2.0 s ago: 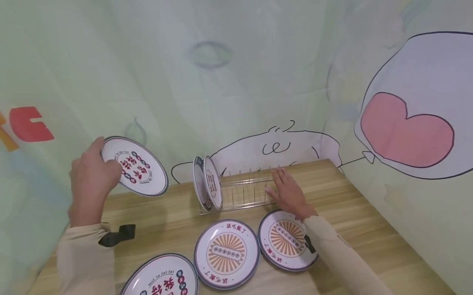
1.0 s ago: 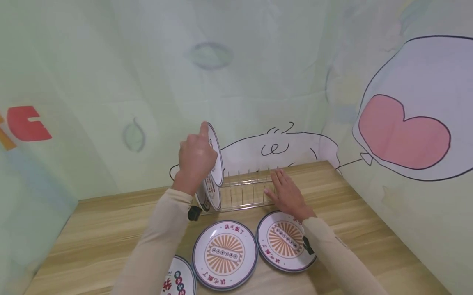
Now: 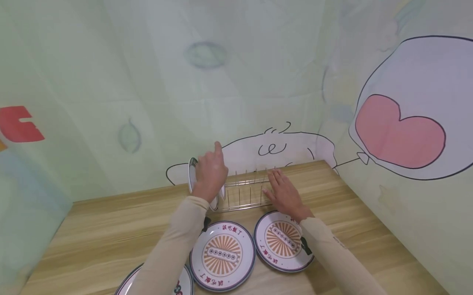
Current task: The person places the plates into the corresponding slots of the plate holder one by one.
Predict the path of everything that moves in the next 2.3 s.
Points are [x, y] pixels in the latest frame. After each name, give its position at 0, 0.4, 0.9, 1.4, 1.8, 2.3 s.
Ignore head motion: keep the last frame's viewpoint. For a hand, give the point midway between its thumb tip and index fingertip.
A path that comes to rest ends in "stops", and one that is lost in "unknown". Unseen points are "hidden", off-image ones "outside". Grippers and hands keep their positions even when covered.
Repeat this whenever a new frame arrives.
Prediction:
left hand: [210, 154] [212, 157] [212, 162] [213, 164] [212, 162] [207, 164]

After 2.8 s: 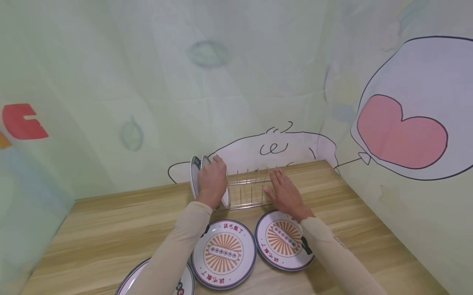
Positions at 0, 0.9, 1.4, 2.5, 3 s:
white plate with red Chinese characters: [157, 285] [157, 285] [157, 285] [154, 281] [143, 265]
left hand: [209, 163] [165, 192] [144, 256] [135, 257] [125, 232]

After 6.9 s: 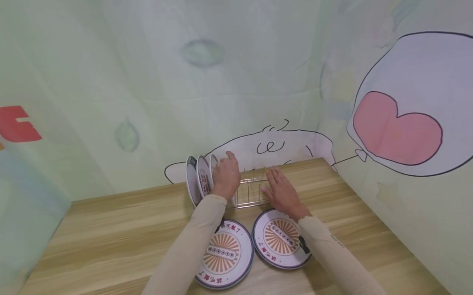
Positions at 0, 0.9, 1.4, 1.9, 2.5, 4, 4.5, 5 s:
white plate with orange sunburst pattern: [220, 253] [220, 253] [220, 253] [220, 253] [221, 253] [216, 252] [208, 254] [223, 239]
left hand: [222, 160] [218, 157] [227, 163] [226, 230] [199, 237] [189, 230] [186, 224] [205, 207]

